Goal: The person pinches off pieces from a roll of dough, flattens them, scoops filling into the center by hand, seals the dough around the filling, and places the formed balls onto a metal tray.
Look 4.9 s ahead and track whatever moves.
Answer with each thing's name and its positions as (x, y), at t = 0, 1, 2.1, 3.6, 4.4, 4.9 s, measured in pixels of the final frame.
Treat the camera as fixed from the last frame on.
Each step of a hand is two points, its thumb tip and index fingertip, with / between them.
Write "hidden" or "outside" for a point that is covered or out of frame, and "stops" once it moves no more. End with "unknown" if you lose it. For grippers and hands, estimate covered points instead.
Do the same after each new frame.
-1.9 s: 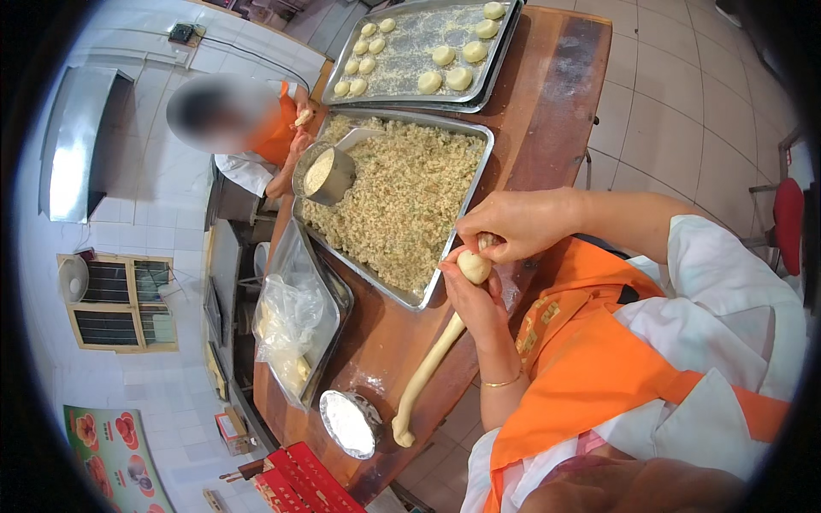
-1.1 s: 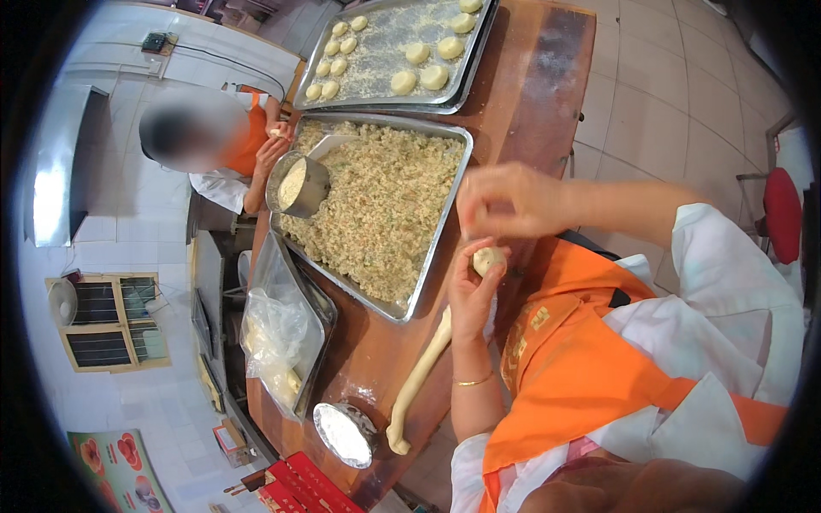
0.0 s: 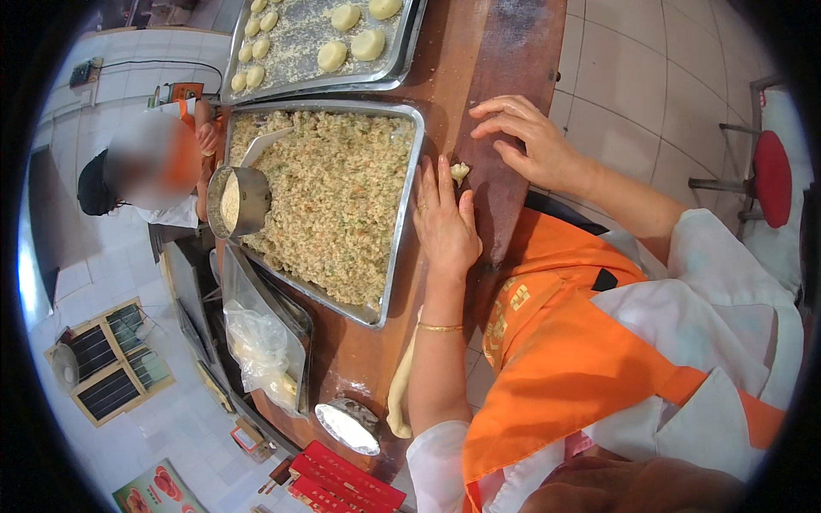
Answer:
filled dough ball: hidden (440, 243) outside outside stops
left hand: (467, 191)/(441, 156) (402, 252)/(428, 218) (385, 321)/(385, 303) (433, 336)/(410, 329) (431, 314)/(424, 310) (434, 319)/(405, 309)
right hand: (503, 144)/(486, 135) (480, 224)/(449, 205) (382, 0)/outside (435, 316)/(419, 311) (435, 319)/(433, 312) (440, 293)/(411, 291)

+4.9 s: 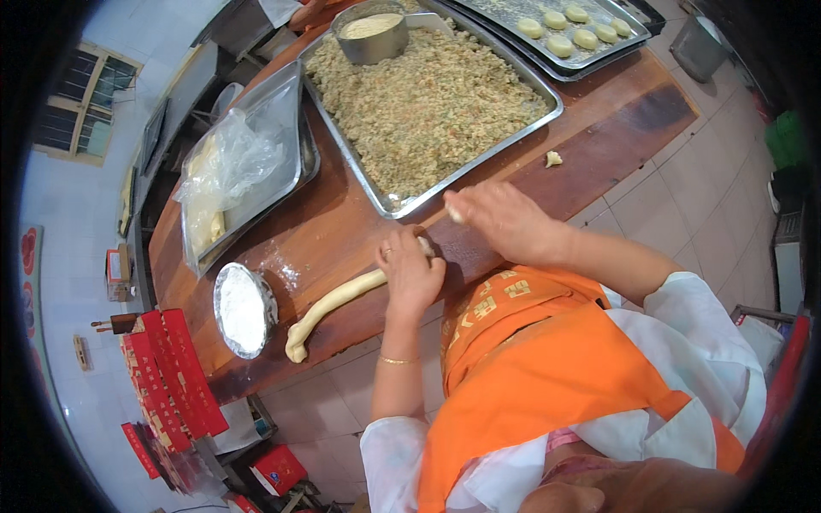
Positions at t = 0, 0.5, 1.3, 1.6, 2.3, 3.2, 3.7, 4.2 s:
long dough roll: (349, 290) (364, 282) (350, 291) stops
filled dough ball: (457, 213) (490, 222) (506, 239) (508, 254) (506, 234) (479, 225) (464, 228) (462, 229)
left hand: (431, 256)/(413, 228) (479, 233)/(466, 222) (510, 198)/(510, 168) (535, 211)/(529, 167) (497, 210)/(499, 180) (466, 219)/(478, 200) (455, 224)/(464, 203) (446, 226)/(457, 204)
right hand: (477, 227)/(458, 205) (550, 177)/(535, 160) (528, 180)/(516, 164) (553, 159)/(544, 144) (532, 143)/(530, 134) (460, 125)/(461, 90) (476, 70)/(474, 80) (466, 65)/(470, 88)

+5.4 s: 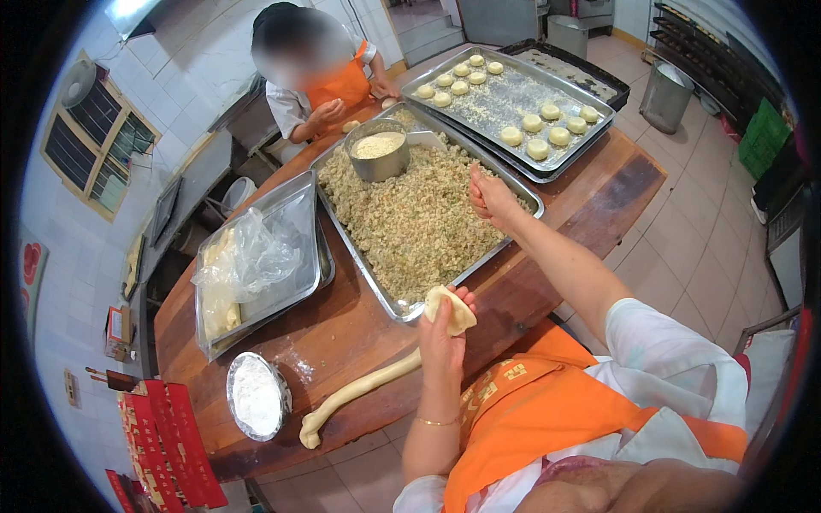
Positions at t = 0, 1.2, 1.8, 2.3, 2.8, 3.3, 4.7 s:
filled dough ball: (450, 309) (440, 235) (446, 241) (446, 251) (448, 259) (455, 259) (472, 277)
left hand: (443, 296)/(447, 288) (426, 232)/(439, 223) (415, 225)/(429, 225) (424, 231)/(437, 227) (423, 243)/(437, 232) (417, 255)/(445, 231) (444, 283)/(465, 256)
right hand: (473, 166)/(476, 190) (454, 245)/(450, 227) (446, 237)/(432, 215) (449, 248)/(427, 227) (450, 259)/(423, 233) (448, 287)/(424, 246) (462, 258)/(431, 269)

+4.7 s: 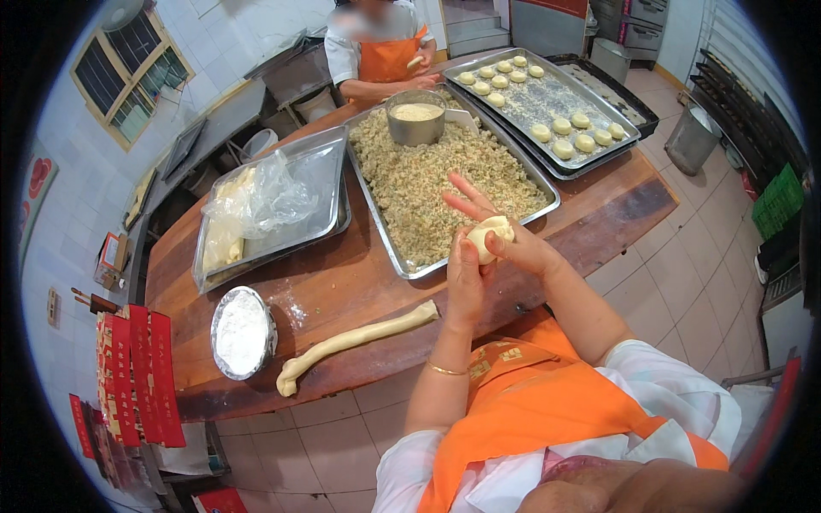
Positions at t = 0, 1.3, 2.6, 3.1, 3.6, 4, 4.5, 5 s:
filled dough ball: (489, 239) (494, 242) (498, 252) (470, 255) (459, 253) (462, 258) (466, 265) (447, 284)
small dough scrap: hidden (527, 218) (530, 228) (497, 234) (491, 234) (491, 243) (493, 252) (477, 242)
left hand: (462, 239)/(484, 223) (487, 247)/(493, 221) (485, 252)/(488, 232) (445, 244)/(471, 241) (428, 242)/(456, 233) (437, 244)/(464, 244) (458, 254)/(472, 244) (455, 289)/(456, 265)
right hand: (486, 213)/(453, 222) (512, 209)/(465, 237) (513, 205)/(464, 243) (474, 243)/(468, 235) (483, 246)/(484, 239) (487, 256)/(486, 247) (491, 262)/(491, 254) (469, 258)/(463, 247)

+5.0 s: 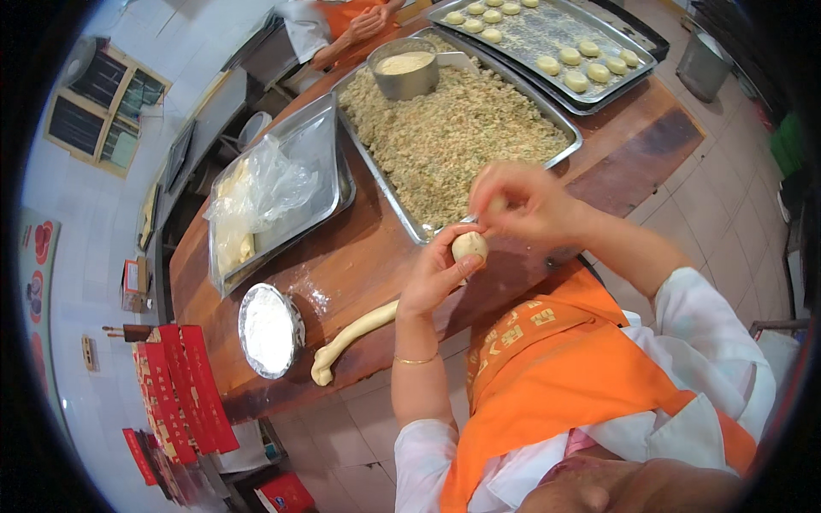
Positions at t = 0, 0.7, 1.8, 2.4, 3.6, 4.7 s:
filled dough ball: (470, 249) (389, 266) (384, 269) (446, 236) (609, 47) (605, 44)
small dough scrap: (496, 205) (507, 244) stops
left hand: (479, 256)/(477, 227) (367, 234)/(370, 232) (369, 247)/(356, 234) (414, 233)/(445, 215) (429, 226)/(428, 217) (430, 311)/(422, 291)
right hand: (490, 224)/(482, 213) (544, 238)/(531, 225) (589, 235)/(585, 226) (534, 265)/(522, 225) (617, 38)/(610, 20) (439, 307)/(430, 289)

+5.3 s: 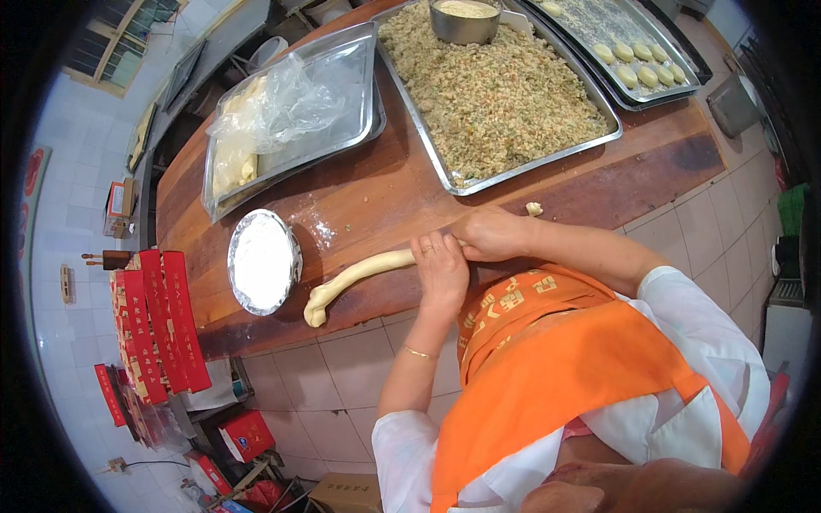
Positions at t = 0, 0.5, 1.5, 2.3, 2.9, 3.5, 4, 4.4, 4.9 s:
dough piece: hidden (471, 226) (508, 243) (517, 245) (504, 245) (500, 232) (499, 224) (506, 220) (507, 214)
left hand: (456, 249)/(450, 244) (447, 243)/(432, 214) (478, 212)/(458, 184) (504, 193)/(497, 155) (485, 238)/(483, 213) (475, 224)/(488, 214) (471, 212)/(486, 204) (475, 209)/(489, 199) (474, 202)/(490, 189)
right hand: (465, 249)/(455, 239) (498, 237)/(474, 212) (515, 217)/(504, 196) (584, 187)/(577, 169) (561, 178)/(552, 168) (494, 139)/(486, 105) (502, 71)/(498, 85) (502, 70)/(504, 88) (513, 60)/(514, 82)

